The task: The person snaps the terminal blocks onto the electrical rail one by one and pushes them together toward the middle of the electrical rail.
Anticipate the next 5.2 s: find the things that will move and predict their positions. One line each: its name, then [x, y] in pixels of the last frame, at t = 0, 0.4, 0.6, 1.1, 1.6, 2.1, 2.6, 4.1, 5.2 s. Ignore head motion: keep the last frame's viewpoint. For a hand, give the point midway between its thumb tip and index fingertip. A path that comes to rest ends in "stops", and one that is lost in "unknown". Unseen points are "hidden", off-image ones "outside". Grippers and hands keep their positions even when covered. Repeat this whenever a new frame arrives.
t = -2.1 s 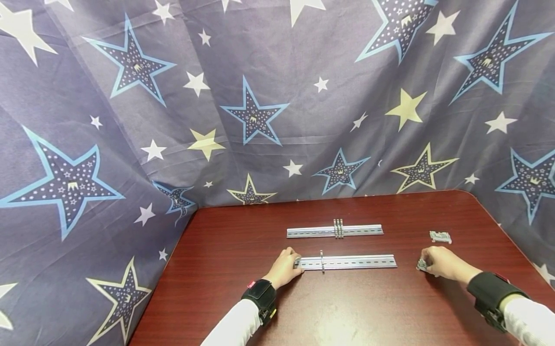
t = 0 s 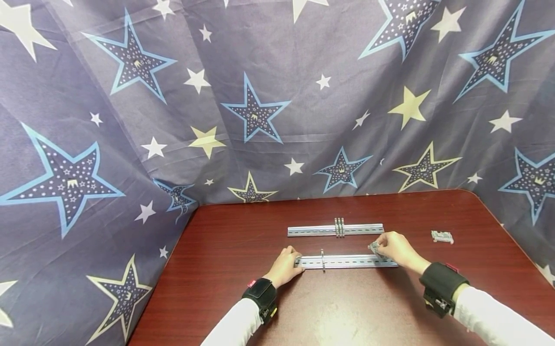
grey terminal block: [376, 249] [365, 252] [358, 252] [347, 253] [341, 256] [336, 260] [335, 261] stops
right hand: [367, 247] [357, 250] [350, 250] [339, 249] [335, 252] [329, 256] [327, 256] [324, 255] [322, 250]

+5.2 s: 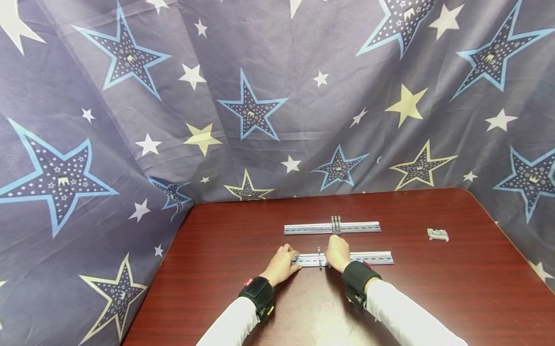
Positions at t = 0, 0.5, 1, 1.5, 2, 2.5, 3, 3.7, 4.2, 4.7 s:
right hand: [319, 248] [318, 245] [318, 249] [319, 249] [343, 240] [368, 234] [396, 232] [409, 228] [415, 231] [417, 233]

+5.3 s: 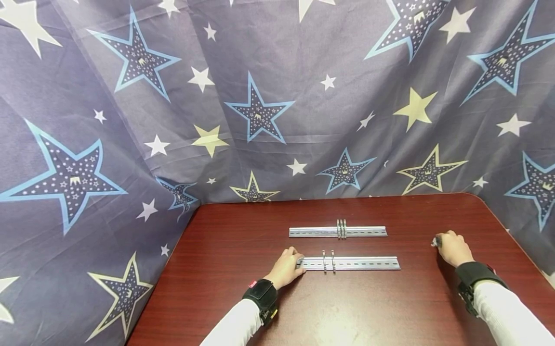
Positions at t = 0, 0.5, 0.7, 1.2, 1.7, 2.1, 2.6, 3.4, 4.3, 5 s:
grey terminal block: [437, 241] [436, 243] [436, 243] [434, 244] [432, 247] [432, 249] [429, 248] [414, 244] [391, 245] [375, 249]
right hand: [424, 242] [425, 243] [425, 244] [422, 245] [421, 245] [419, 246] [417, 243] [400, 237] [379, 239] [363, 244]

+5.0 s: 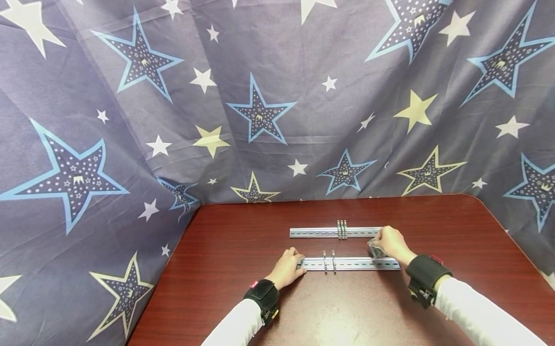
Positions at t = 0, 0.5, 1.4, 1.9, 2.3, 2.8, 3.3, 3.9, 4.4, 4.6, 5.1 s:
grey terminal block: [376, 249] [365, 253] [355, 260] [352, 263] stops
right hand: [364, 244] [353, 247] [345, 254] [343, 256] [342, 255] [341, 254] [341, 252] [341, 246] [338, 250] stops

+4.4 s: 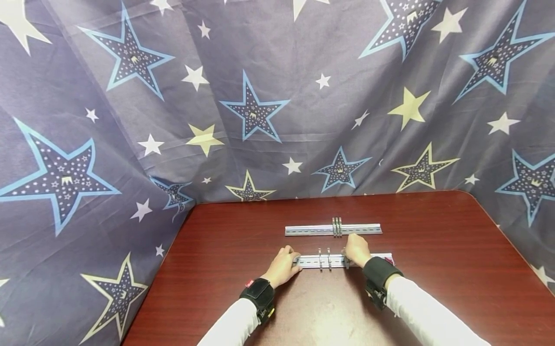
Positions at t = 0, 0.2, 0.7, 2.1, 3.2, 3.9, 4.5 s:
left hand: [290, 261] [290, 261] [290, 261] [290, 261] [289, 259] [310, 244] [319, 253]
right hand: [333, 247] [334, 249] [335, 248] [357, 253] [359, 259] stops

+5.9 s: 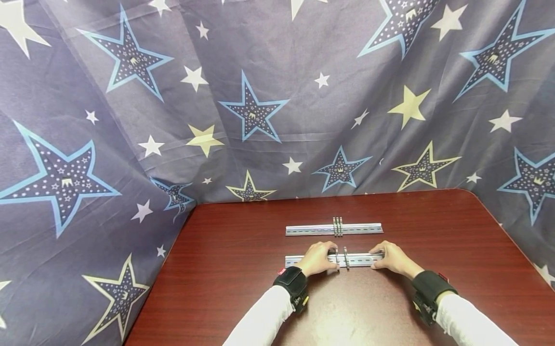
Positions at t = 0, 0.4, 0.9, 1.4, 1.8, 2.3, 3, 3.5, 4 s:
left hand: [327, 256] [328, 256] [330, 257] [331, 256] [330, 254] [318, 251] [313, 254] [312, 256] [318, 256]

